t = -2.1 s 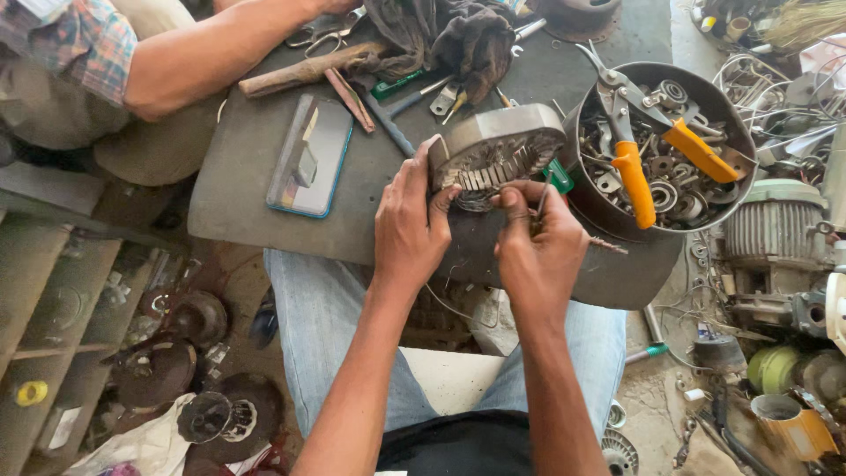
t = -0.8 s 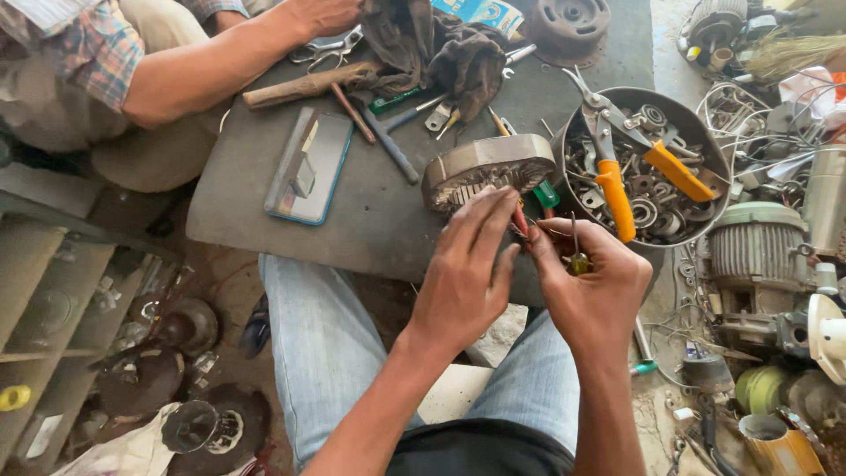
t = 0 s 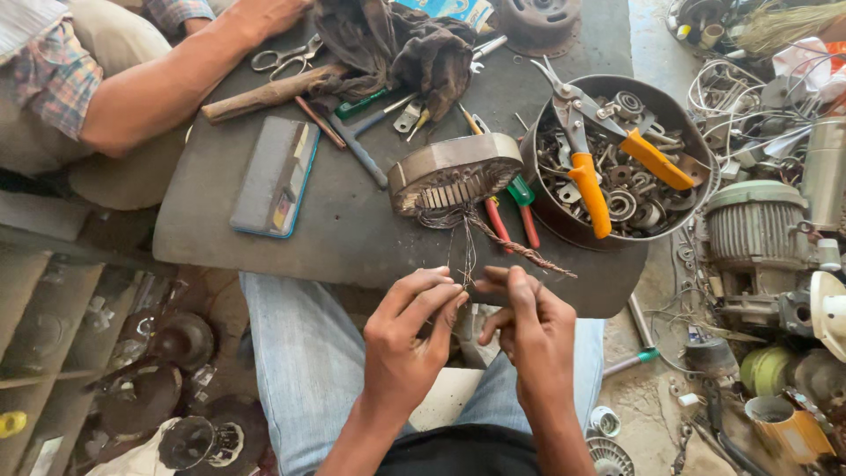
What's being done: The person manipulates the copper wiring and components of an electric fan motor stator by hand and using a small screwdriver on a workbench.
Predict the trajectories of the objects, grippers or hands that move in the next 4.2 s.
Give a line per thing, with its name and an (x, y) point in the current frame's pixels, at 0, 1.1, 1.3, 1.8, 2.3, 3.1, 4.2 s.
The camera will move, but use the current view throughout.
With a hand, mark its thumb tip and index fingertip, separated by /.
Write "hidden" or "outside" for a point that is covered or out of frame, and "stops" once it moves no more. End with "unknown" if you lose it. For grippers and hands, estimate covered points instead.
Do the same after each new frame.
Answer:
small yellow-handled screwdriver: (533, 299) (488, 281) (487, 283) (508, 260) (505, 254) (536, 251) (514, 288)
loose copper winding strands: (467, 258) (452, 259) (450, 264) (455, 274) (457, 263) (475, 226) (475, 252)
left hand: (459, 299)/(455, 284) (441, 304)/(438, 291) (443, 303)/(436, 290) (428, 280)/(431, 270) (423, 258)/(430, 249) (435, 250)/(438, 224) (418, 306)/(431, 282)
right hand: (516, 274)/(491, 271) (456, 258)/(454, 256) (462, 253)/(459, 249) (486, 245)/(481, 250) (475, 249)/(472, 250) (499, 241)/(496, 246) (498, 291)/(485, 308)

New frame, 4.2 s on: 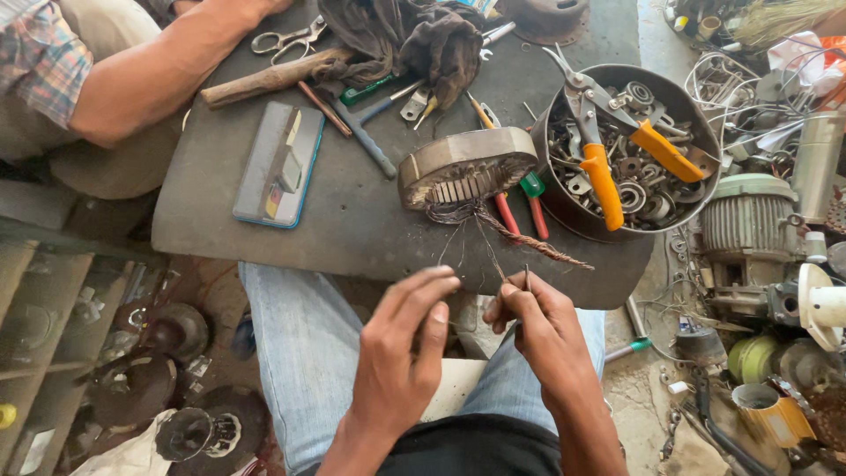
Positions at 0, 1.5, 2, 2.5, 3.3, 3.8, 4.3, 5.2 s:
round metal fan motor stator: (468, 169) (439, 175) (442, 170) (441, 174) (442, 176) (446, 174) (439, 169) hidden
small yellow-handled screwdriver: (526, 286) (412, 67) (422, 63) (436, 71) (439, 72) (443, 70) hidden hidden
loose copper winding strands: (486, 249) (476, 233) (474, 243) (473, 229) (478, 256) (479, 258) (480, 249) (486, 247)
left hand: (435, 305)/(448, 281) (491, 258)/(483, 275) (457, 221)/(451, 217) (488, 237)/(481, 250) (455, 300)/(440, 314) (446, 203)/(428, 204) (462, 222)/(453, 224) (479, 237)/(473, 221)
right hand: (510, 288)/(496, 306) (405, 70)/(430, 85) (416, 68)/(421, 70) (425, 72)/(426, 65) (430, 72)/(431, 68) (434, 70)/(439, 69) (434, 78)/(449, 82) unknown

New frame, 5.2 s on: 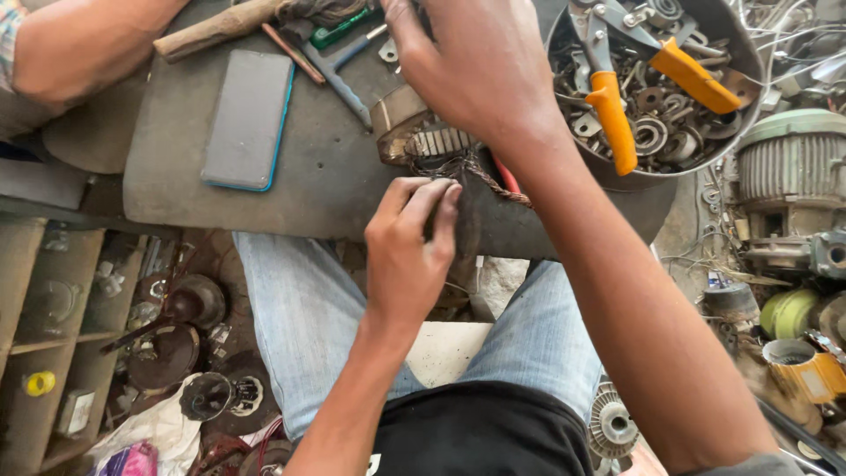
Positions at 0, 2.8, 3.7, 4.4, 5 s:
loose copper winding strands: (465, 212) (485, 229) (476, 206) (484, 222) (467, 204)
left hand: (457, 200)/(450, 182) (412, 274)/(427, 262) (495, 280)/(513, 266) (438, 162)/(428, 136) (445, 211)/(450, 211)

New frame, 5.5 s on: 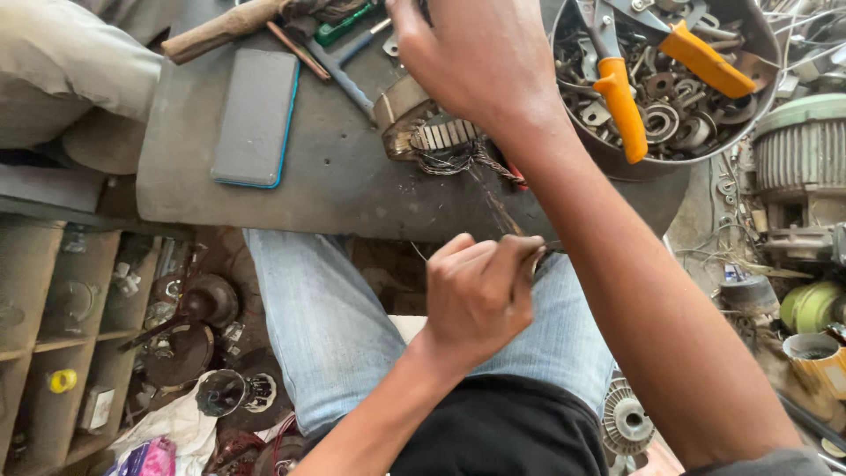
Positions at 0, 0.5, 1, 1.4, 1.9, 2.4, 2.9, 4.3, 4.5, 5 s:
round metal fan motor stator: (426, 119) (437, 111) (448, 83) (443, 84) (434, 89) (437, 85) stops
small yellow-handled screwdriver: hidden outside (433, 170) (443, 159) (436, 160) (431, 161) (431, 155) (432, 147) (435, 148) (437, 153)
loose copper winding strands: (498, 209) (476, 226) hidden hidden hidden hidden hidden hidden hidden hidden
left hand: (531, 253)/(531, 249) (390, 192)/(355, 131) (397, 132)/(377, 45) (388, 137)/(373, 51) (388, 137)/(374, 52) (388, 135)/(376, 50) (391, 137)/(380, 52) (387, 138)/(374, 54) (393, 139)/(377, 60) (397, 137)/(374, 56)
right hand: outside/(422, 3) outside (424, 161)/(426, 130) (412, 146)/(421, 126) (420, 134)/(428, 126) (419, 134)/(432, 115) (418, 116)/(424, 122) (422, 112)/(432, 111) (427, 115)/(437, 114) (418, 117)/(430, 112)

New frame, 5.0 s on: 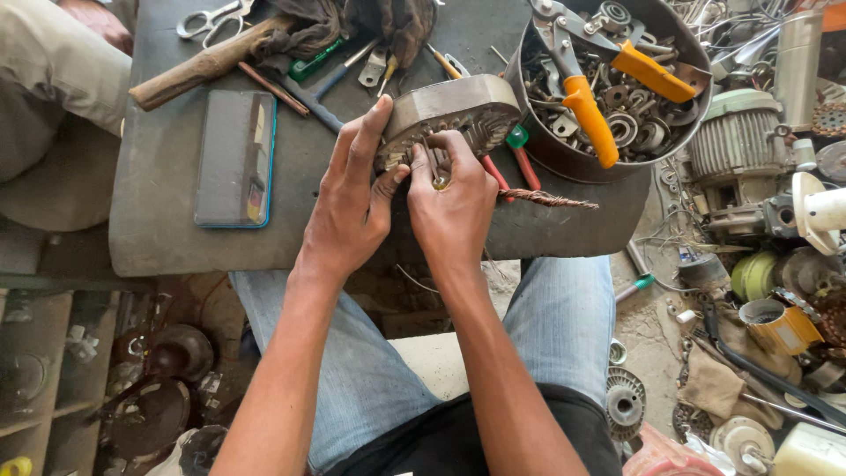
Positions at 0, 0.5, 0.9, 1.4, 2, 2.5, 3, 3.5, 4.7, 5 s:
small yellow-handled screwdriver: (438, 177) (455, 177) (501, 248) (513, 326) (509, 268) (449, 170) (471, 217) (553, 304) (444, 168) (464, 206)
loose copper winding strands: hidden hidden (454, 204) (463, 236) (456, 229) (452, 205) (449, 185) (468, 220) hidden hidden
left hand: (402, 167)/(382, 97) (396, 166)/(376, 95) (395, 168)/(375, 96) (398, 168)/(378, 96) (399, 167)/(359, 87) (401, 169)/(364, 89) (402, 165)/(363, 86) (401, 165)/(364, 93) (390, 192)/(363, 91) (379, 173)/(373, 96)
right hand: (418, 147)/(426, 141) (433, 140)/(437, 142) (467, 221)/(465, 215) (482, 300)/(478, 286) (470, 226)/(473, 203) (419, 144)/(426, 140) (460, 190)/(449, 183) (530, 277)/(527, 253) (416, 142)/(418, 138) (433, 171)/(428, 168)

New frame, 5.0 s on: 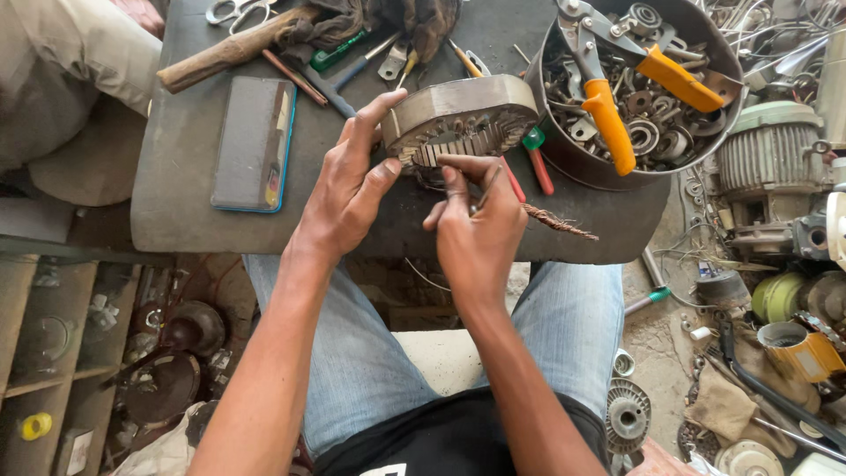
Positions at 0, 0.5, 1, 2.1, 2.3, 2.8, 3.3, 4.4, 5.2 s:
small yellow-handled screwdriver: (476, 205) (480, 234) (585, 292) (438, 229) (436, 227) (432, 225) (431, 225) (437, 211) (541, 289)
loose copper winding strands: hidden (438, 194) (498, 221) (448, 192) (448, 192) (448, 192) (448, 192) hidden (471, 213)
left hand: (392, 166)/(393, 87) (396, 158)/(396, 132) (393, 155)/(397, 129) (410, 185)/(388, 111) (410, 185)/(388, 112) (409, 184)/(386, 112) (409, 183)/(386, 111) (411, 173)/(384, 114) (413, 176)/(387, 117)
right hand: (447, 167)/(443, 163) (458, 197)/(457, 191) (553, 249)/(557, 243) (426, 225)/(424, 186) (429, 225)/(423, 184) (427, 225)/(420, 184) (426, 228)/(420, 185) (431, 206)/(441, 165) (520, 257)/(526, 241)

